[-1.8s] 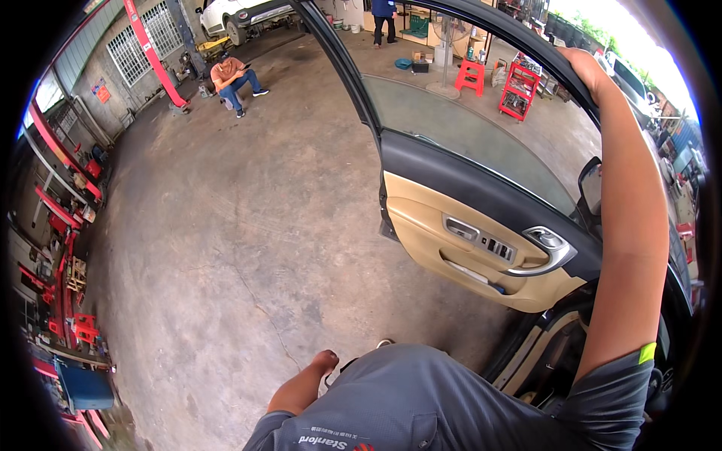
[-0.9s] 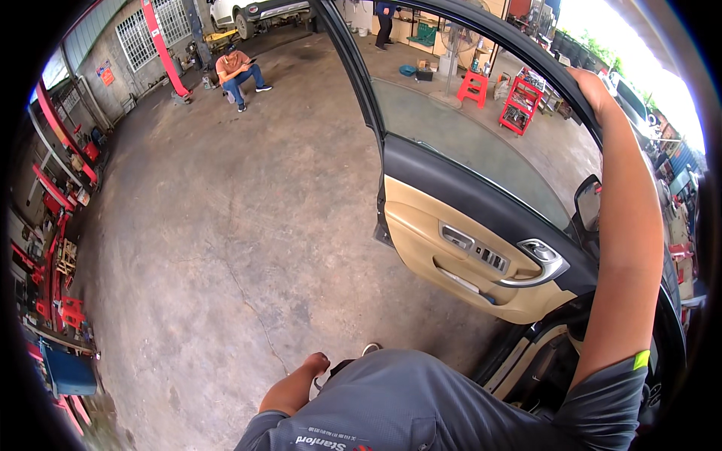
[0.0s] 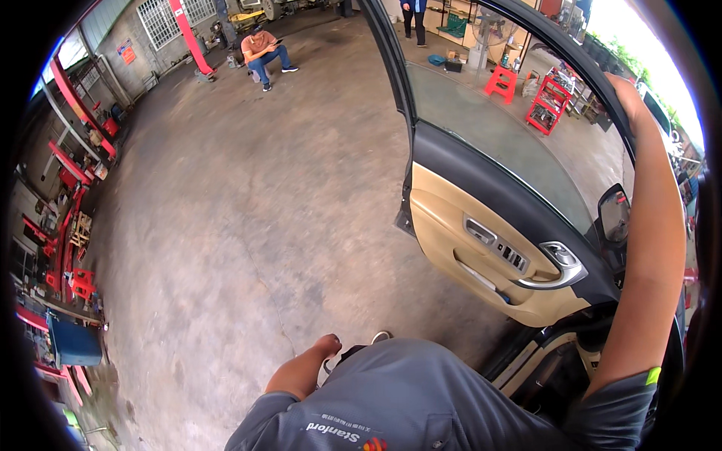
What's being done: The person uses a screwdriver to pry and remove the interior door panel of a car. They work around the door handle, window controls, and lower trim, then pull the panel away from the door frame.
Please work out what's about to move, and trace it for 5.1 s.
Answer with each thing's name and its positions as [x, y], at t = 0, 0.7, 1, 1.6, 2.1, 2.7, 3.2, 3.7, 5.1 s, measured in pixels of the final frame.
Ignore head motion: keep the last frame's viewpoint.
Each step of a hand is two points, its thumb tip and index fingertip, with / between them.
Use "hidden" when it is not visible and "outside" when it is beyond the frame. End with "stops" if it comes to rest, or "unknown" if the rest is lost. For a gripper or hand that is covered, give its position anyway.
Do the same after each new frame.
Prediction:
orange and black screwdriver: hidden hidden hidden hidden hidden [332, 151] [331, 210] [393, 284] [536, 264]
left hand: [336, 348]/[338, 347] [341, 347]/[338, 345] [342, 347]/[339, 345] [338, 348]/[340, 347] [340, 332]/[340, 330] [326, 240]/[313, 230] [328, 221]/[317, 211] [401, 287]/[405, 292] [555, 265]/[552, 268]
right hand: [600, 71]/[595, 84] [601, 72]/[596, 87] [601, 72]/[595, 85] [602, 73]/[594, 83] [601, 73]/[594, 83] [606, 72]/[599, 83] [599, 69]/[593, 79] [620, 138]/[618, 128] [550, 278]/[543, 275]

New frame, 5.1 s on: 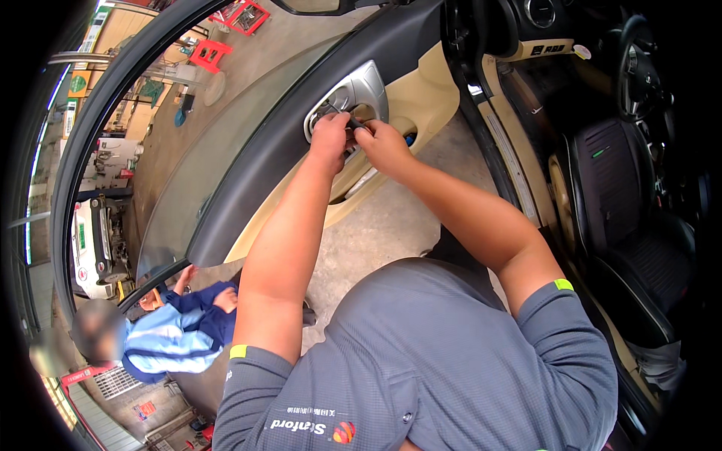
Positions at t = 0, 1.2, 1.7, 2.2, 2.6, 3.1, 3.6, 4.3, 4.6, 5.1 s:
orange and black screwdriver: [351, 129] [346, 135] [349, 131] [361, 140] [363, 147] [367, 139] [368, 142] [369, 142] [367, 143] [363, 143]
left hand: [346, 114]/[354, 114] [339, 136]/[349, 137] [335, 216]/[341, 212] [356, 191]/[350, 185] [386, 153]/[368, 164] [370, 147]/[382, 147] [366, 148]/[381, 149] [363, 144]/[381, 146] [373, 136]/[377, 151] [364, 145]/[380, 148]
right hand: [360, 131]/[359, 130] [355, 129]/[349, 144] [348, 124]/[346, 137] [343, 129]/[345, 132] [349, 136]/[354, 139] [359, 134]/[358, 145] [348, 131]/[352, 142] stops

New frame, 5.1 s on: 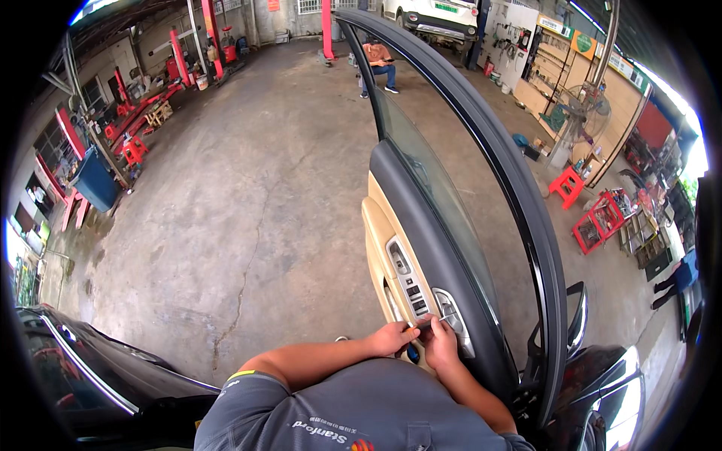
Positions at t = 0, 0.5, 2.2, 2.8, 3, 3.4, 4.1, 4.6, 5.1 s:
orange and black screwdriver: [421, 326] [421, 327] [415, 328] [416, 340] [418, 345] [427, 347] [427, 349] [411, 351] [406, 318]
left hand: [417, 328]/[410, 338] [422, 324]/[412, 343] [420, 329]/[412, 325] [437, 320]/[436, 309] [445, 322]/[447, 309] [449, 323]/[451, 315] [450, 324]/[454, 313] [445, 321]/[447, 315] [389, 277]/[389, 276]
right hand: [431, 319]/[426, 318] [431, 318]/[428, 319] [430, 316]/[424, 314] [427, 324]/[424, 327] [428, 325]/[426, 323] [437, 328]/[432, 327] [435, 332]/[435, 327] [417, 337]/[421, 327] [405, 329]/[406, 328]

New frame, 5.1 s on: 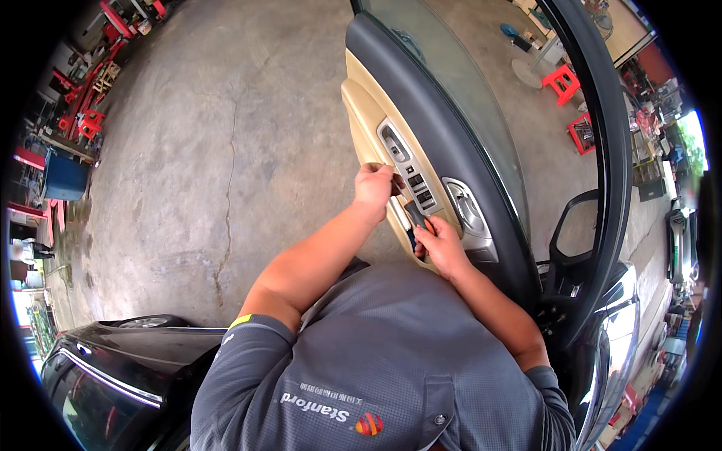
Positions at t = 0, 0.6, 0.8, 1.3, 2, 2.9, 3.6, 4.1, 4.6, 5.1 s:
orange and black screwdriver: [415, 216] [410, 169] [407, 167] [403, 162] [397, 150] [396, 142] [402, 147] stops
left hand: [389, 169]/[388, 168] [339, 164]/[339, 161] [328, 155]/[329, 153] [332, 147]/[334, 147] [326, 147]/[328, 146] [331, 148]/[334, 157] [404, 169]/[406, 167] [407, 174]/[405, 178] stops
right hand: [415, 230]/[416, 229] [408, 176]/[419, 174] [404, 171]/[416, 171] [399, 165]/[410, 167] [400, 161]/[406, 162] [396, 155]/[407, 156] stops

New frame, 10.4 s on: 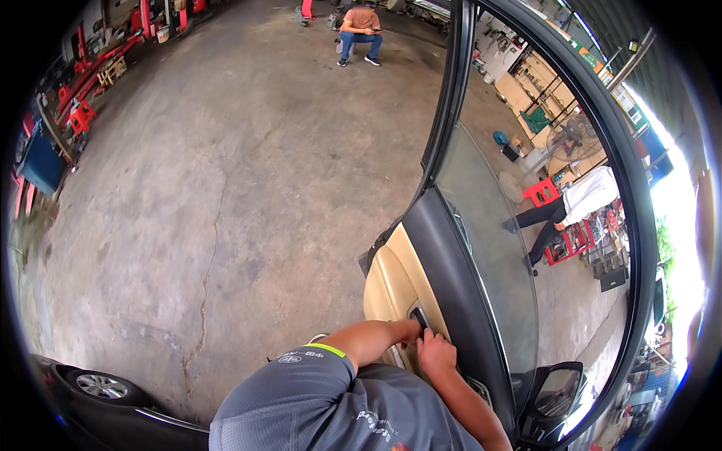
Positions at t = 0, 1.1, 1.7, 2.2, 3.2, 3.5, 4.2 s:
orange and black screwdriver: [422, 322] [422, 322] [421, 323] [428, 330] [417, 357] [416, 352] [409, 433]
left hand: [418, 342]/[415, 344] [417, 342]/[416, 345] [417, 337]/[416, 338] [421, 335]/[419, 326] [355, 335]/[355, 338] [398, 335]/[398, 346] [423, 433]/[433, 439]
right hand: [421, 342]/[428, 335] [421, 343]/[430, 337] [422, 338]/[430, 336] [435, 337]/[443, 335] [422, 362]/[422, 360] [421, 361]/[423, 352] [442, 425]/[430, 420]

